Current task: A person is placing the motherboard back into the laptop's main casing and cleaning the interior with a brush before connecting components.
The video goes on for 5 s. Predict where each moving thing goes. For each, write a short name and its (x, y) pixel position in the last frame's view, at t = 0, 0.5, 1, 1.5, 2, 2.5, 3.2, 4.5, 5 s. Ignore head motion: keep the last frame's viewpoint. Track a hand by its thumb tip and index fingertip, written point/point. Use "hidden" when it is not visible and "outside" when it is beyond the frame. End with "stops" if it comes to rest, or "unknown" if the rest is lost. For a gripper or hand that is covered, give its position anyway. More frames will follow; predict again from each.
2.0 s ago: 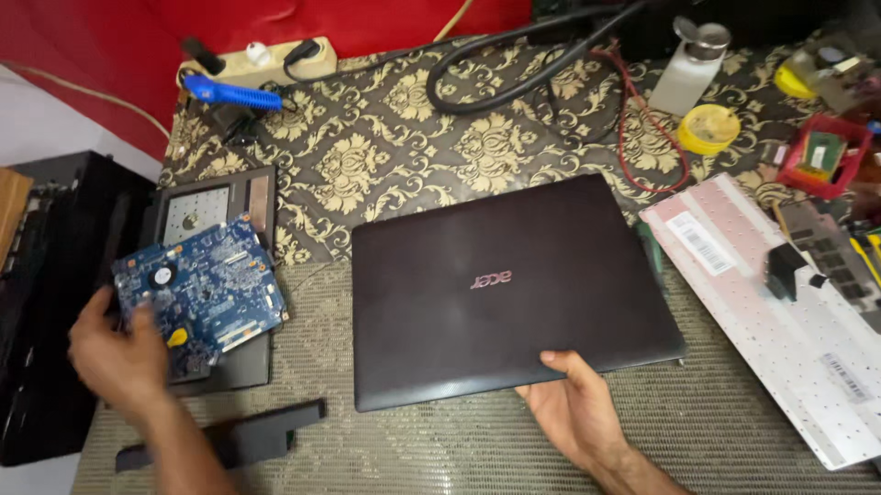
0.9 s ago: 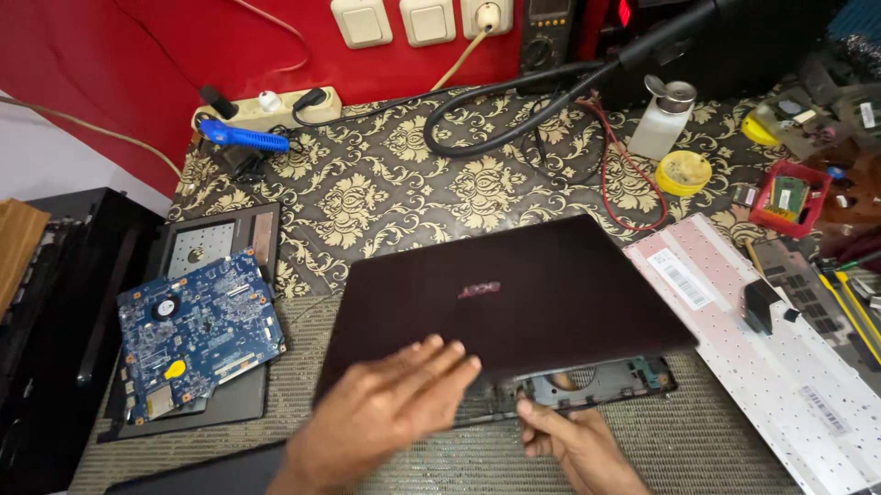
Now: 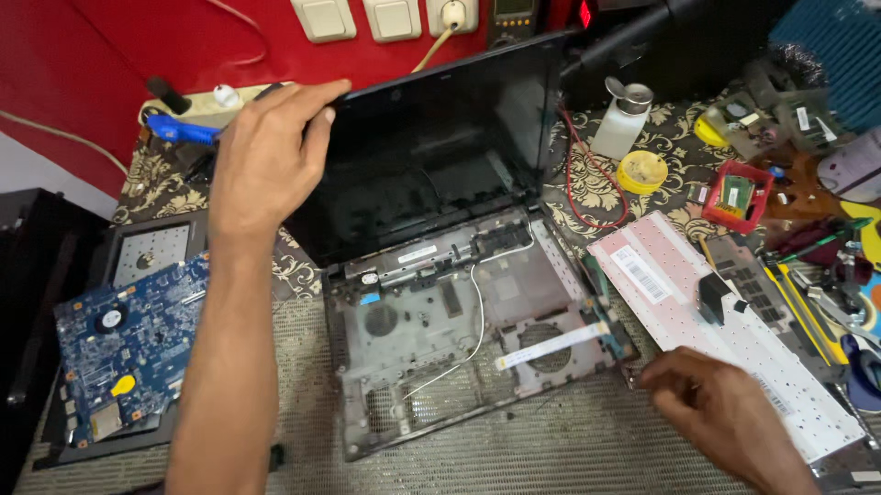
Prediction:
black Acer laptop casing with screen: (443, 254) (436, 256) (429, 259) (442, 256) (435, 262) (426, 263) (425, 257) (420, 259) (431, 253)
laptop keyboard with silvery white backing: (716, 330) (679, 302) (700, 326) (698, 320) (703, 341) (703, 341) (703, 341) hidden hidden
green-handled screwdriver: (600, 289) (600, 289) (664, 298) (639, 292) (594, 300) (596, 301) (603, 185) (591, 193) (591, 193)
left hand: (325, 121)/(346, 89) (310, 119)/(343, 90) (322, 145)/(347, 107) (248, 246)/(269, 242) (252, 245)/(262, 248) (262, 253)/(282, 263) (263, 253)/(276, 258) (261, 241)/(281, 239) (276, 249)/(297, 245)
right hand: (659, 404)/(642, 398) (637, 360)/(623, 296) (666, 335)/(680, 296) (611, 372)/(618, 312) (607, 351)/(600, 328) (626, 352)/(617, 319) (608, 225)/(613, 209) unknown

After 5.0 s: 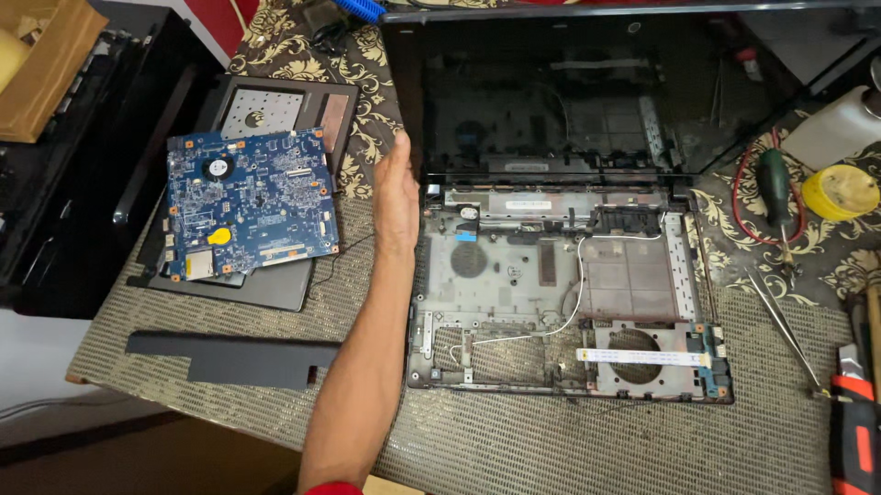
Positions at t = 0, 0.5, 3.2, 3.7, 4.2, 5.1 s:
black Acer laptop casing with screen: (562, 206) (566, 205) (542, 214) (570, 215) (574, 209) (569, 230)
left hand: (400, 148)/(420, 151) (397, 140)/(416, 134) (394, 328)/(389, 294) (417, 334)/(407, 292) (417, 336)/(411, 295) (409, 344)/(402, 307)

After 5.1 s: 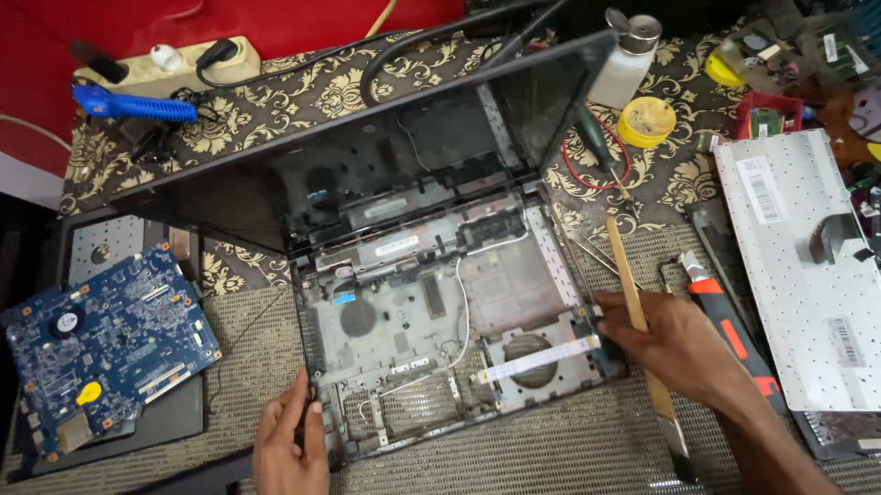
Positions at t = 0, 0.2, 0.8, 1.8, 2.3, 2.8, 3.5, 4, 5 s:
black Acer laptop casing with screen: (420, 247) (428, 256) (433, 264) (416, 264) stops
long wooden-handled brush: (647, 351) (662, 351) (474, 350) (430, 386) (429, 338) (437, 356) (413, 421) (427, 370) (425, 410)
left hand: (316, 415)/(301, 380) (327, 425)/(312, 388) (323, 426)/(315, 388) (321, 428)/(307, 388) (320, 435)/(306, 398) (330, 445)/(306, 405) outside/(310, 414) outside/(311, 424) outside/(315, 426)
right hand: (607, 332)/(598, 311) (644, 329)/(620, 312) (469, 370)/(440, 339) (417, 393)/(375, 370) (383, 371)/(373, 369) (388, 375)/(384, 383) (356, 465)/(335, 453) (340, 412)/(338, 408) (337, 416)/(326, 412)

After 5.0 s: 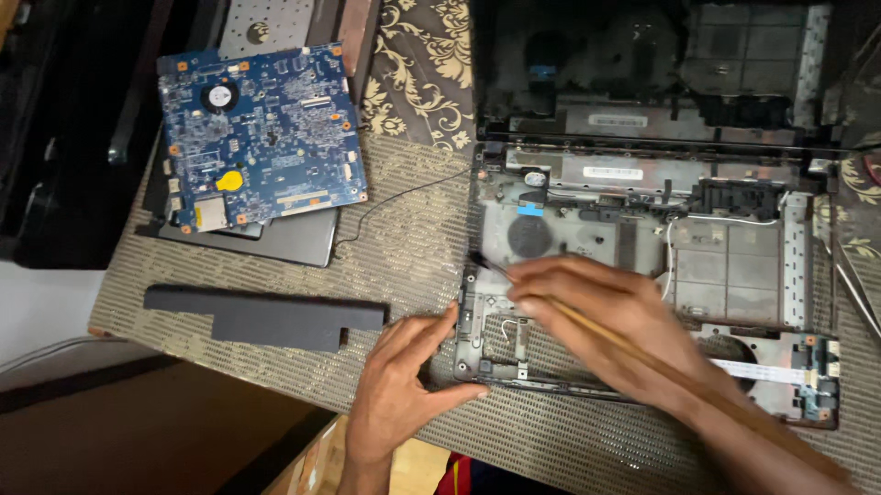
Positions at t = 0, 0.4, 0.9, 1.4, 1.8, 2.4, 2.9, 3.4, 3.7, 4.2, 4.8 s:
long wooden-handled brush: (661, 368) (633, 328) (611, 290) (670, 243) (656, 227) (683, 294) (599, 289) (715, 362) (681, 376) (668, 329) (649, 315)
right hand: (530, 325)/(513, 314) (527, 332)/(511, 322) (532, 254)/(508, 220) (564, 217)/(545, 229) (544, 218)/(523, 198) (583, 255)/(564, 239) (538, 244)/(509, 224) (601, 336)/(569, 300) (607, 358)/(593, 314) (586, 290)/(581, 253) (573, 279)/(554, 253)

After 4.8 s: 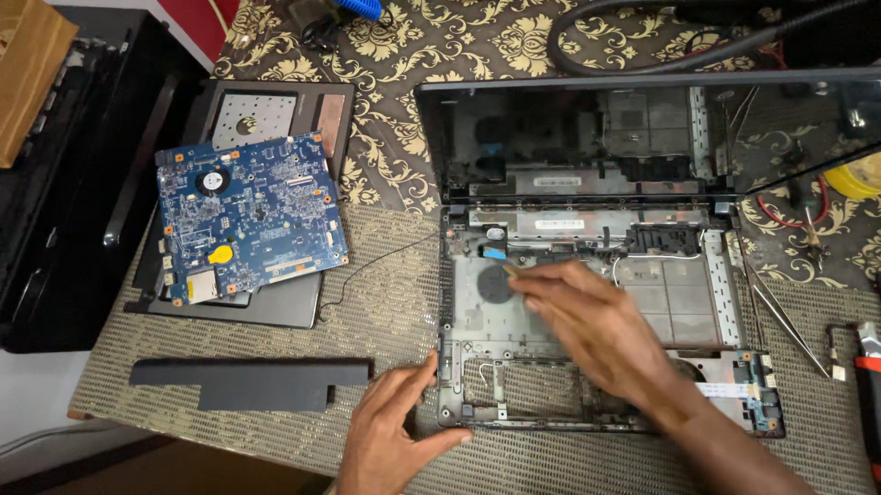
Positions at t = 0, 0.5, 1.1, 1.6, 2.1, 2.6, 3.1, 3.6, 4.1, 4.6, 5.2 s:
long wooden-handled brush: (599, 344) (597, 337) (604, 360) (606, 364) (647, 334) (632, 331) (582, 320) (608, 312) (571, 359) (567, 365) (590, 416)
right hand: (533, 319)/(514, 297) (528, 330)/(506, 327) (537, 349)/(515, 330) (533, 377)/(506, 342) (560, 347)/(544, 348) (550, 363)/(533, 368) (521, 337)/(500, 339) (513, 322)/(515, 318) (490, 363)/(480, 353) (492, 405)/(486, 412) (492, 418)/(474, 424)

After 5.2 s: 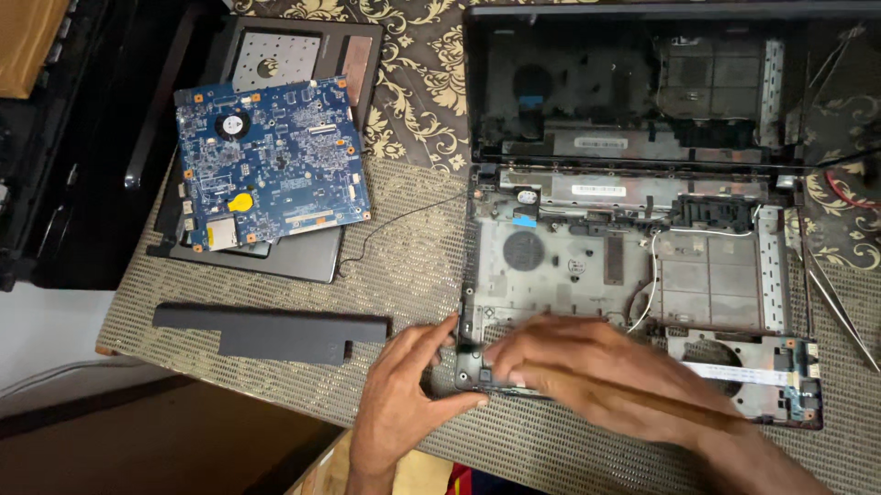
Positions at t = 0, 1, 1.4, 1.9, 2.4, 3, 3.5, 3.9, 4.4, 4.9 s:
long wooden-handled brush: (626, 395) (617, 377) (614, 336) (597, 329) (619, 369) (634, 375) (652, 348) (656, 349) (696, 382) outside
left hand: (486, 413)/(458, 325) (485, 413)/(456, 324) (488, 409)/(457, 324) (480, 411)/(462, 362) (475, 416)/(460, 358) (474, 412)/(455, 363) (473, 411)/(454, 365) (476, 412)/(457, 366) (478, 409)/(457, 366) (467, 405)/(451, 361)
right hand: (518, 388)/(498, 392) (525, 372)/(497, 371) (519, 397)/(511, 379) (532, 369)/(514, 373) (538, 397)/(528, 405) (542, 373)/(520, 364) (551, 379)/(526, 381) (589, 333)/(560, 324) (609, 385)/(582, 380) (810, 363)/(749, 382)

